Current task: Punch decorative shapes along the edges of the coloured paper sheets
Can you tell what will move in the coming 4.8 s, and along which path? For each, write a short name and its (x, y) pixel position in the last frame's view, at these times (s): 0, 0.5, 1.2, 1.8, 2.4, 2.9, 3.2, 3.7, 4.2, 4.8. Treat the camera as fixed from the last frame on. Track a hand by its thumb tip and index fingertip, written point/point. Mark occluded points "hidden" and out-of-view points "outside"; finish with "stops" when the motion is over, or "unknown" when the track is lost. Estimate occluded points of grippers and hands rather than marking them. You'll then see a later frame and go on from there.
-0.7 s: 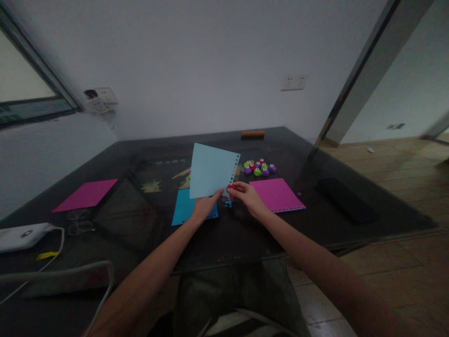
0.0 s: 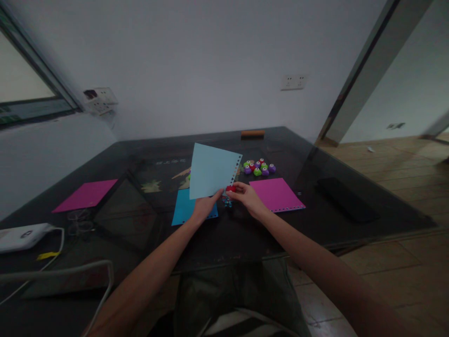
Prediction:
light blue paper sheet: (213, 170) (202, 202) (219, 261) (217, 259) (223, 260) (229, 258) stops
red craft punch: (230, 188) (231, 191) (236, 200) stops
left hand: (221, 189)/(220, 186) (219, 193)/(222, 191) (218, 210)/(229, 205) (220, 212)/(229, 207) (221, 213)/(229, 208) (220, 215)/(229, 209) (218, 214)/(229, 209) stops
right hand: (227, 194)/(230, 188) (228, 201)/(231, 184) (236, 210)/(235, 204) (237, 208)/(234, 206) (238, 212)/(234, 208) stops

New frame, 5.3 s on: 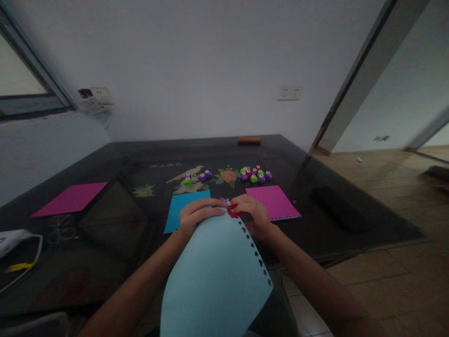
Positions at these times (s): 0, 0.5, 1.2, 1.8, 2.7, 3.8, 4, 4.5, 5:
light blue paper sheet: (216, 267) (216, 258) (209, 195) (209, 175) (213, 176) (217, 170) (217, 171) (223, 179) (227, 188)
red craft punch: (234, 211) (237, 203) (236, 189) (260, 169) (265, 179) stops
left hand: (216, 219)/(225, 214) (214, 212)/(220, 207) (211, 194)/(209, 191) (218, 195)/(216, 196) (222, 198)/(221, 197) (220, 198)/(219, 197) (220, 197)/(219, 194) (213, 191)/(193, 173) (219, 198)/(219, 199)
right hand: (233, 221)/(233, 213) (233, 214)/(236, 204) (234, 192)/(233, 185) (259, 170)/(258, 169) (261, 181)/(261, 176) (224, 198)/(225, 199) (224, 197)/(224, 199) (225, 194)/(227, 197) (221, 196)/(225, 200)

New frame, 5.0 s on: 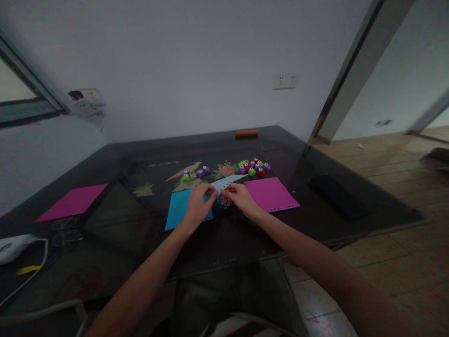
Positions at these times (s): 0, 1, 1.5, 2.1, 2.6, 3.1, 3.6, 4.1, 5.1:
light blue paper sheet: (224, 183) (223, 184) (223, 183) (222, 184) (243, 174) (244, 172) (243, 172) (222, 178) (219, 163)
left hand: (216, 192)/(217, 194) (216, 192)/(216, 193) (216, 192)/(216, 194) (216, 191)/(216, 192) (215, 188)/(214, 190) (221, 194)/(224, 196) (218, 197)/(220, 194) (207, 175)/(215, 175) (209, 176)/(209, 170)
right hand: (219, 191)/(223, 194) (218, 191)/(221, 193) (218, 192)/(221, 194) (218, 190)/(223, 193) (233, 175)/(234, 177) (234, 174)/(234, 176) (233, 176)/(234, 177) (223, 190)/(223, 189) (220, 194)/(221, 193)

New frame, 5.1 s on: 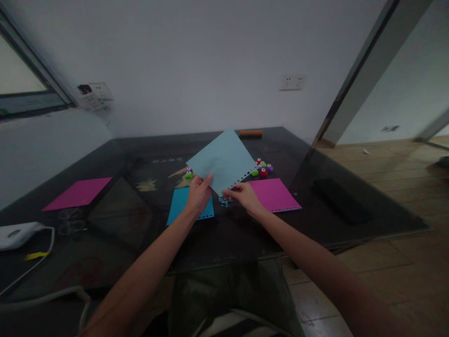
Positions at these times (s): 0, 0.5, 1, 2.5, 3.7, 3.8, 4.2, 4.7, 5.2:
light blue paper sheet: (223, 161) (225, 178) (229, 177) (274, 192) (274, 194) stops
left hand: (213, 174)/(212, 168) (215, 180)/(214, 173) (213, 178)/(211, 178) (253, 196)/(253, 188) (258, 203)/(255, 189) stops
right hand: (223, 192)/(224, 191) (242, 175)/(244, 174) (244, 175)/(246, 174) (287, 187)/(287, 183) (286, 187)/(286, 182) (288, 185)/(289, 180) (289, 185)/(288, 181) (288, 185)/(286, 182) (283, 191)/(281, 185)

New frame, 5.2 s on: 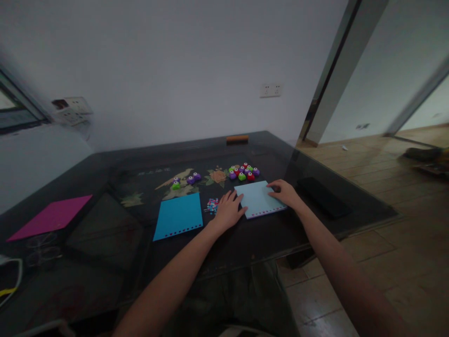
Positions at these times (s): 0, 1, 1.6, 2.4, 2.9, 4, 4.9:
left hand: (247, 208)/(243, 195) (251, 218)/(251, 200) (250, 218)/(250, 200) (251, 219)/(251, 200) (242, 201)/(244, 189) (176, 211)/(174, 196) (177, 213)/(175, 197)
right hand: (270, 193)/(268, 187) (269, 193)/(266, 188) (271, 191)/(269, 187) (272, 189)/(269, 186) (273, 186)/(271, 183) (188, 209)/(191, 196) (188, 210)/(190, 194)

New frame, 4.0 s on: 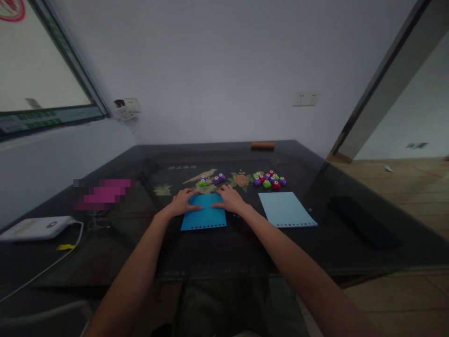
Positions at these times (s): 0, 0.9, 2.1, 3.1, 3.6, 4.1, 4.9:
bright blue paper sheet: (204, 211) (205, 210) (204, 201) (214, 178) (219, 175) (249, 171) (254, 169)
left hand: (201, 207)/(200, 193) (202, 208)/(201, 193) (190, 184)/(189, 184) (201, 188)/(202, 192) (201, 185)/(204, 191) (209, 188)/(211, 189) (218, 182)/(219, 176)
right hand: (212, 207)/(216, 195) (212, 208)/(216, 192) (214, 200)/(215, 200) (219, 191)/(218, 181) (223, 190)/(224, 180) (247, 187)/(249, 185) (252, 186)/(252, 182)

